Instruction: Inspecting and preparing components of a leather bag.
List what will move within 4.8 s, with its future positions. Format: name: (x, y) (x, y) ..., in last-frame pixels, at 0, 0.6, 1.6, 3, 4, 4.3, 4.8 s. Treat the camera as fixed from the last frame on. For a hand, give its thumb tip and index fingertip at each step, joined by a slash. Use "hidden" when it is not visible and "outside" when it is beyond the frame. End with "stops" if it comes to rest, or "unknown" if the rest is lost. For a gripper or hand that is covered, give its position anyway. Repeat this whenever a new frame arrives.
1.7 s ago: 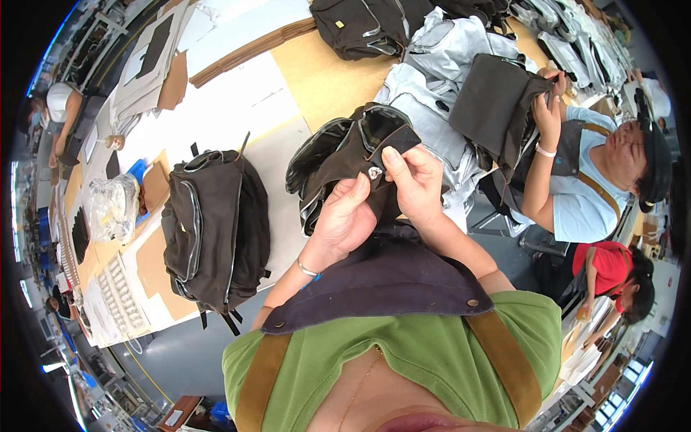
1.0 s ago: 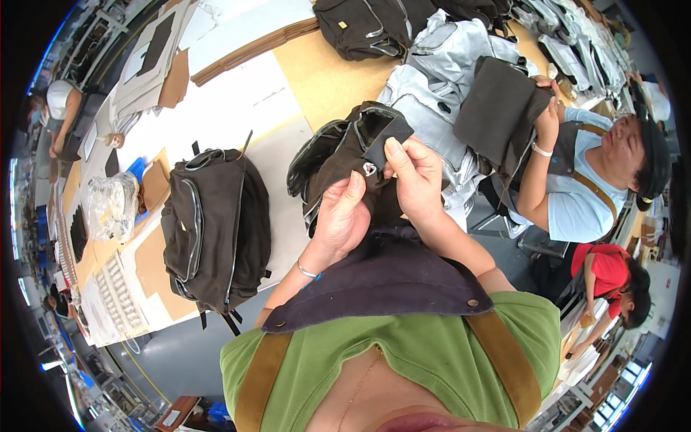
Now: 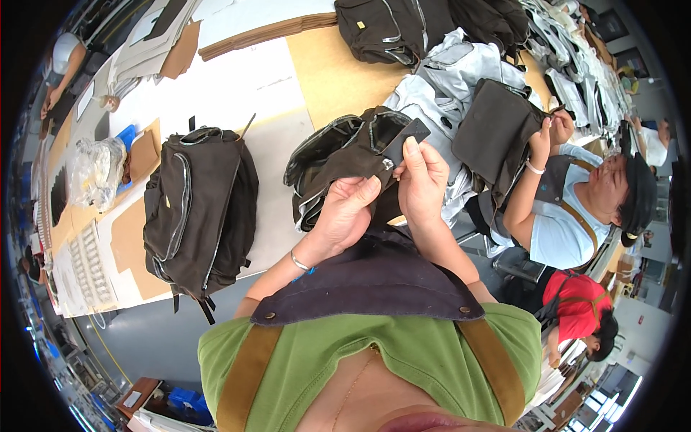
left hand: (373, 183)/(381, 170) (367, 169)/(368, 151) (372, 151)/(372, 144) (347, 180)/(337, 170) (354, 181)/(359, 163) (357, 194)/(364, 169) (372, 219)/(371, 212)
right hand: (407, 144)/(401, 160) (443, 110)/(433, 121) (394, 165)/(388, 146) (360, 174)/(355, 150) (364, 191)/(396, 168) (358, 197)/(375, 176) (376, 184)/(394, 167)

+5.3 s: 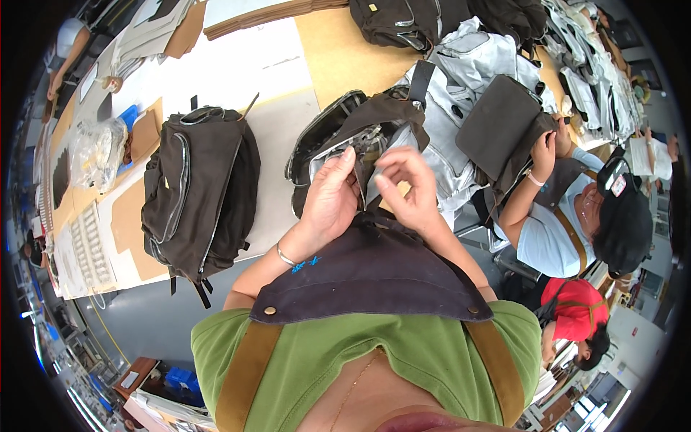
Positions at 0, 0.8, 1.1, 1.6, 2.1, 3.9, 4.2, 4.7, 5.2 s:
left hand: (351, 151)/(366, 155) (374, 155)/(386, 158) (390, 170)/(395, 172) (379, 171)/(388, 160) (382, 161)/(397, 163) (398, 130)/(404, 121) (400, 130)/(408, 124) (413, 137)/(415, 123) (412, 137)/(418, 124)
right hand: (378, 180)/(387, 155) (395, 168)/(393, 146) (400, 172)/(398, 153) (402, 165)/(400, 148) (421, 159)/(420, 132) (407, 145)/(422, 134) (400, 152)/(413, 144) (439, 106)/(452, 91) (429, 117)/(466, 97)

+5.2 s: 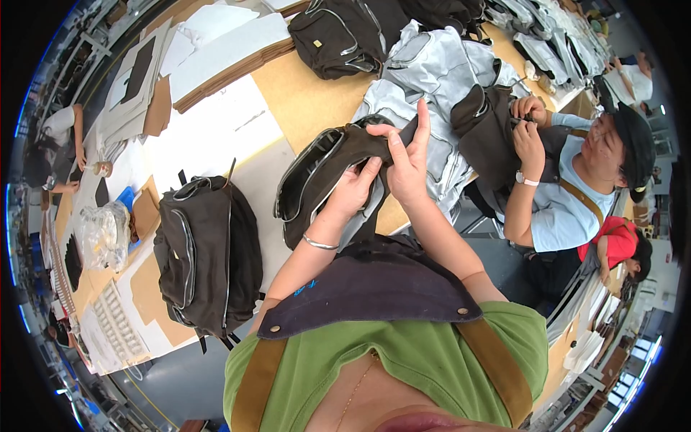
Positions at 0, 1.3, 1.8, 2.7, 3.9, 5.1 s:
left hand: (378, 159)/(382, 145) (379, 171)/(383, 156) (380, 174)/(381, 160) (371, 185)/(375, 177) (381, 190)/(386, 182) (378, 187)/(383, 192)
right hand: (387, 137)/(418, 105) (407, 134)/(368, 141) (413, 135)/(362, 144) (381, 175)/(360, 153) (417, 157)/(367, 156) (404, 189)/(413, 189)

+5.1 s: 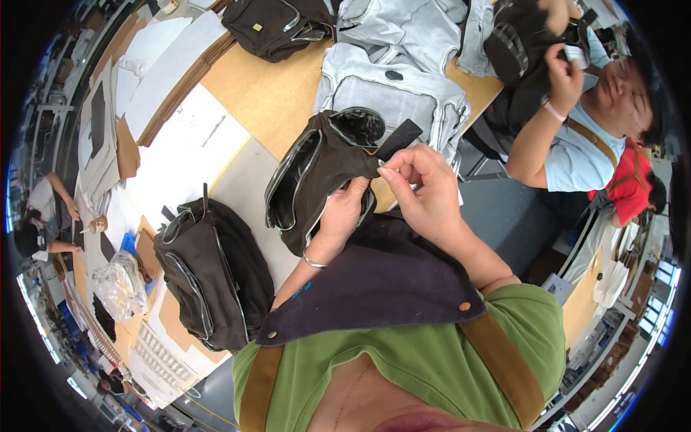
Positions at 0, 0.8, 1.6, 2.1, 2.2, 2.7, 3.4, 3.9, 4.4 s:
left hand: (359, 173)/(368, 174) (363, 170)/(369, 183) (364, 175)/(372, 176) (359, 176)/(365, 175) (365, 181)/(370, 178) (358, 193)/(360, 172) (359, 196)/(362, 176) (360, 192)/(368, 182) (367, 193)/(368, 185)
right hand: (386, 174)/(397, 172) (387, 175)/(399, 167) (382, 184)/(401, 174) (389, 172)/(379, 162) (390, 171)/(383, 160) (381, 179)/(379, 173) (384, 197)/(405, 184) (384, 194)/(397, 186) (386, 200)/(398, 196)

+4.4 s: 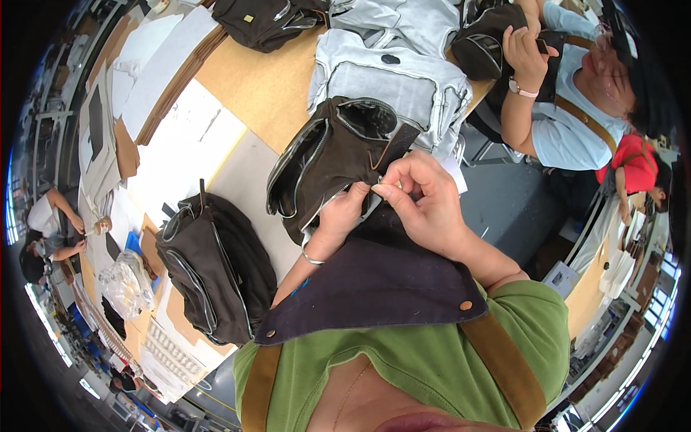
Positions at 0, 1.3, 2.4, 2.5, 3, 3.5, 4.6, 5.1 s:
left hand: (364, 181)/(365, 173) (358, 190)/(356, 163) (351, 198)/(354, 173) (353, 196)/(354, 170) (354, 190)/(351, 164) (365, 186)/(350, 157) (381, 133)/(390, 130) (383, 136)/(392, 133)
right hand: (381, 189)/(394, 185) (379, 172)/(379, 174) (371, 193)/(375, 187) (369, 190)/(373, 184) (369, 190)/(369, 184) (377, 182)/(374, 177) (390, 135)/(400, 123) (395, 133)/(398, 123)

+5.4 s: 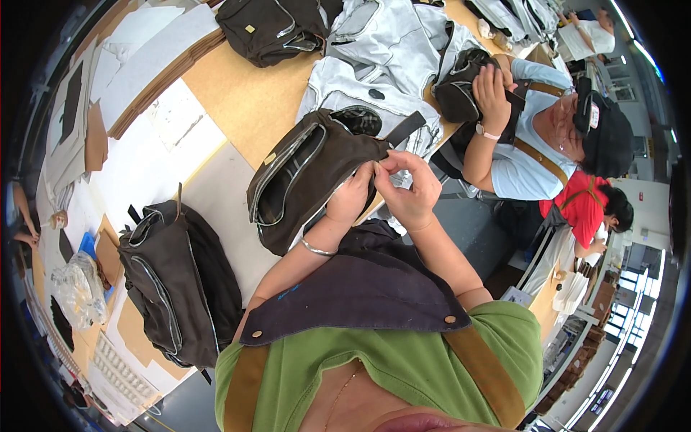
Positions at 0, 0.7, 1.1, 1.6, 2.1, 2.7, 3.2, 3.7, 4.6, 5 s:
left hand: (370, 165)/(370, 162) (371, 162)/(376, 158) (374, 168)/(376, 163) (374, 164)/(378, 158) (364, 174)/(364, 179) (350, 176)/(358, 173) (346, 182)/(355, 176) (351, 191)/(358, 176) (351, 211)/(351, 185) (341, 208)/(341, 179)
right hand: (382, 167)/(393, 155) (388, 164)/(397, 151) (386, 167)/(395, 159) (382, 167)/(405, 148) (368, 181)/(389, 162) (384, 152)/(383, 149) (379, 162)/(383, 159) (380, 163)/(387, 161) (381, 181)/(379, 179) (372, 180)/(376, 187)

